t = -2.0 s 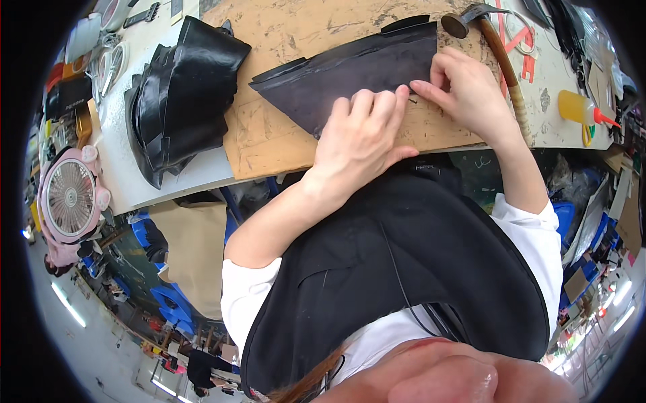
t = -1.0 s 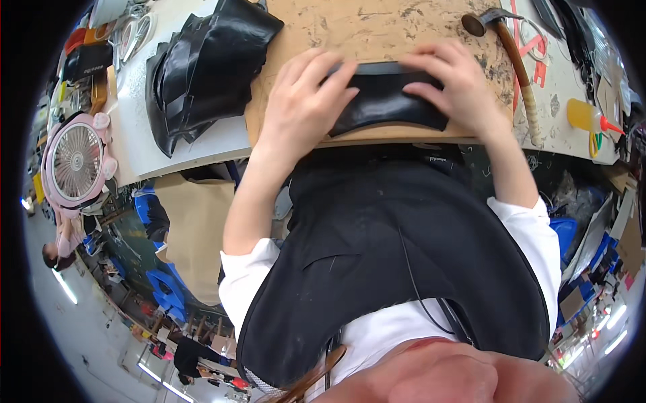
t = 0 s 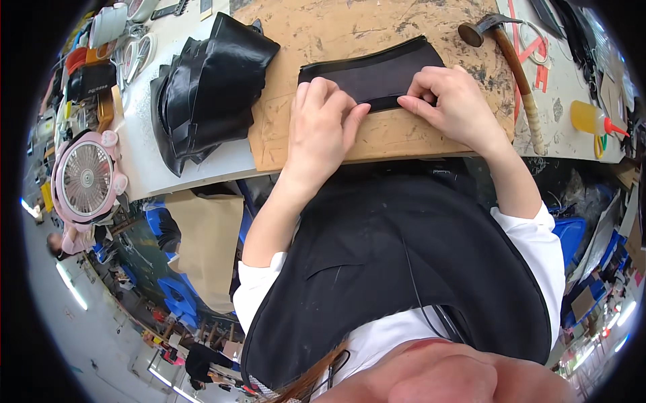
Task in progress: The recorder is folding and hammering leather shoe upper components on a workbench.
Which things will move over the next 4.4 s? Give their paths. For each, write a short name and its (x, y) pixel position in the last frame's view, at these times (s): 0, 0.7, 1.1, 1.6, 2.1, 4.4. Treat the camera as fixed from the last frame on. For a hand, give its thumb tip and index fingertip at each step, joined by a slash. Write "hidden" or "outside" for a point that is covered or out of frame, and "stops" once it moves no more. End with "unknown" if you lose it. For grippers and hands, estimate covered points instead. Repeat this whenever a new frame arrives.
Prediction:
wooden-handled hammer: (512, 62) (509, 55) (512, 69) (393, 49) (437, 45) (504, 54)
black leather shoe upper piece: (371, 78) (391, 81) (380, 80) (364, 82) (377, 75) (228, 84)
left hand: (363, 110)/(351, 109) (360, 110)/(340, 115) (340, 109)/(329, 111) (338, 112)/(330, 114) (381, 119)/(381, 104) outside
right hand: (403, 100)/(418, 99) (470, 52)/(491, 41) (485, 85)/(498, 76) (359, 64)/(372, 47) (427, 64)/(425, 53) unknown

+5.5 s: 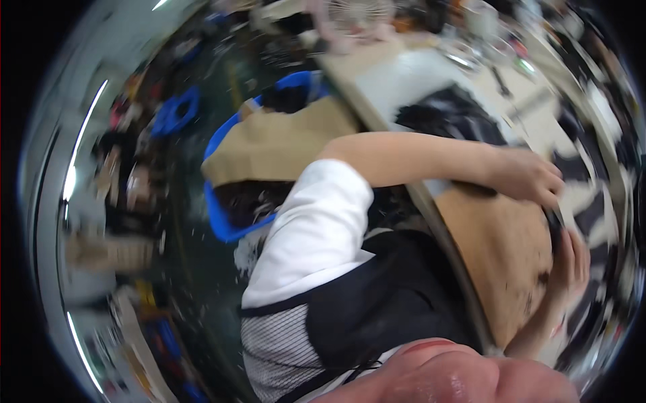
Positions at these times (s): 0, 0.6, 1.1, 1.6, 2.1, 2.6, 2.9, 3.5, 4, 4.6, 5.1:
wooden-handled hammer: (547, 308) (547, 308) (547, 308) (547, 308) (547, 308) (547, 308) (547, 308) (547, 308) (547, 308) (544, 314) (510, 291)
black leather shoe upper piece: (554, 224) (507, 240) (508, 242) (507, 243) (505, 245) (569, 282) (497, 259) (531, 240) (499, 250) (503, 257) (503, 247)
left hand: (537, 205)/(541, 203) (473, 240)/(472, 234) (458, 262)/(481, 257) (462, 283)/(495, 265) (462, 289)/(498, 267) (478, 242)/(501, 221) (494, 221)/(508, 207) (501, 231)/(514, 236) (478, 252)/(473, 245) (481, 253)/(479, 244) (477, 238)/(481, 236)
right hand: (562, 245)/(565, 230) (491, 256)/(494, 262) (495, 269)/(501, 272) (504, 285)/(510, 288) (503, 288)/(507, 299) (553, 297)/(557, 305) (451, 264)/(467, 256) (524, 271)/(528, 266) (492, 273)/(497, 280) (541, 302)/(554, 308) (497, 288)/(507, 292)

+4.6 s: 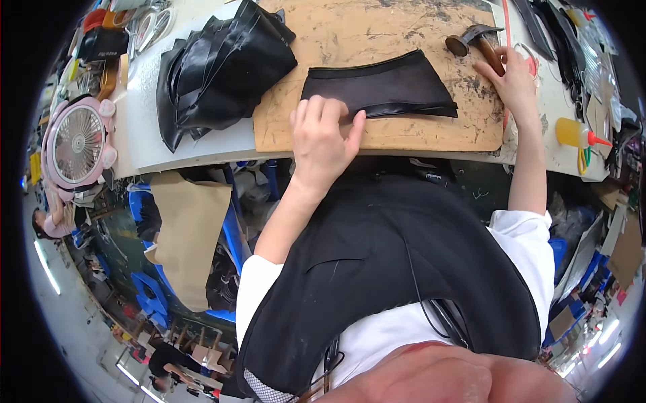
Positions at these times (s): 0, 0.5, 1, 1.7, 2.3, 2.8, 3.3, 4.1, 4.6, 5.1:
wooden-handled hammer: (499, 69) (431, 113) (375, 71) (496, 70) (505, 79) stops
black leather shoe upper piece: (382, 89) (370, 82) (353, 93) (326, 57) (275, 62) (236, 70) stops
black leather shoe upper piece: hidden hidden hidden outside outside (493, 12) (380, 104) (359, 81) (352, 86) (373, 84)
left hand: (359, 115)/(344, 115) (336, 114)/(334, 109) (359, 128)/(359, 118) (295, 87)/(302, 63) outside (362, 43)/(329, 11) (337, 105)/(332, 86) (339, 128)/(334, 122) (335, 125)/(321, 128) (373, 153)/(374, 119)
right hand: (480, 61)/(500, 50) (417, 121)/(431, 111) (376, 79)/(379, 65) (491, 68)/(499, 59) (453, 68)/(465, 61) (411, 74)/(407, 44) (416, 88)/(429, 49) (386, 119)/(388, 112) (379, 109)/(388, 106) (411, 120)/(406, 110)

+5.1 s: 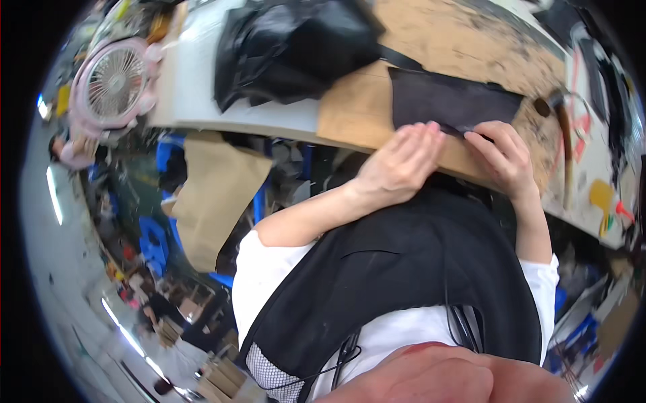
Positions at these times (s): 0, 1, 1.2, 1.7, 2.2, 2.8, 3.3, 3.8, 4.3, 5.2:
wooden-handled hammer: (564, 133) (564, 133) (564, 133) (564, 133) (564, 133) (564, 133) (564, 133) (558, 111) (537, 167) (531, 90)
black leather shoe upper piece: (452, 103) (445, 105) (445, 101) (439, 109) (435, 114) (443, 96) (436, 96) (440, 99) (438, 96) (459, 101)
left hand: (427, 165)/(439, 134) (401, 177)/(409, 127) (409, 171)/(406, 123) (385, 99)/(371, 64) (416, 91)/(410, 88) (414, 126)/(413, 118) (420, 123)/(408, 122) (408, 116)/(391, 123) (406, 116)/(394, 118) (411, 122)/(423, 102)
right hand: (473, 146)/(472, 135) (488, 140)/(506, 148) (493, 131)/(508, 134) (404, 172)/(413, 152) (450, 78)/(452, 62) (468, 141)/(466, 130) (456, 124)/(466, 123) (514, 97)/(527, 95) (500, 151)/(512, 141) (501, 79)/(511, 85)

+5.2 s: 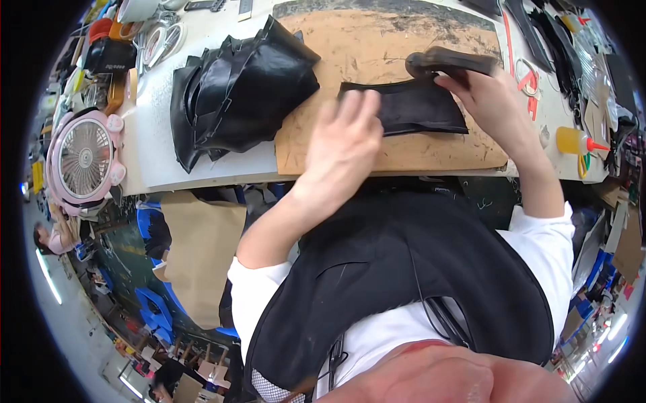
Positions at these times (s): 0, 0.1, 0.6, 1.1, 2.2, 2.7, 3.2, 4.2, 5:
wooden-handled hammer: (469, 77) (472, 96) (517, 93) stops
black leather shoe upper piece: (406, 107) (410, 112) (270, 83) stops
black leather shoe upper piece: hidden hidden outside outside (393, 105) (386, 108) (387, 110) (382, 110) (389, 110)
left hand: (365, 139)/(371, 118) (382, 140)/(390, 124) (272, 74)/(258, 30) (401, 48)/outside (368, 152)/(367, 147) (366, 148)/(360, 152) (369, 156)/(368, 146) (364, 155)/(360, 144) (405, 185)/(401, 143)
right hand: (439, 75)/(451, 77) (446, 98)/(459, 96) outside (432, 13)/(418, 5) (398, 144)/(402, 137) (395, 134)/(404, 129) (398, 142)/(406, 136) (394, 136)/(405, 131) (423, 125)/(432, 125)

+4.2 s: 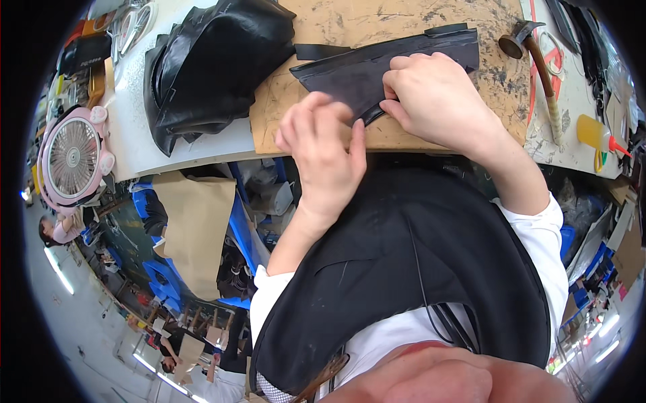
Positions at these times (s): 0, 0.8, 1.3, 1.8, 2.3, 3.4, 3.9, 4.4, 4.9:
black leather shoe upper piece: (373, 73) (383, 72) (389, 69) (388, 72) (393, 73) (404, 93) (381, 142) (392, 114) (405, 105)
left hand: (354, 125)/(348, 113) (403, 158)/(399, 111) (410, 148)/(397, 102) (415, 161)/(405, 99) (433, 167)/(417, 98) (376, 96)/(373, 96) (330, 96)/(346, 101) (317, 66)/(318, 71) (382, 107)/(363, 83)
right hand: (390, 103)/(404, 97) (425, 91)/(436, 92) (437, 103)/(446, 97) (443, 92)/(454, 91) (461, 107)/(473, 106) (465, 92)/(478, 78) (403, 110)/(399, 89) (446, 98)/(461, 104) (458, 147)/(474, 164)

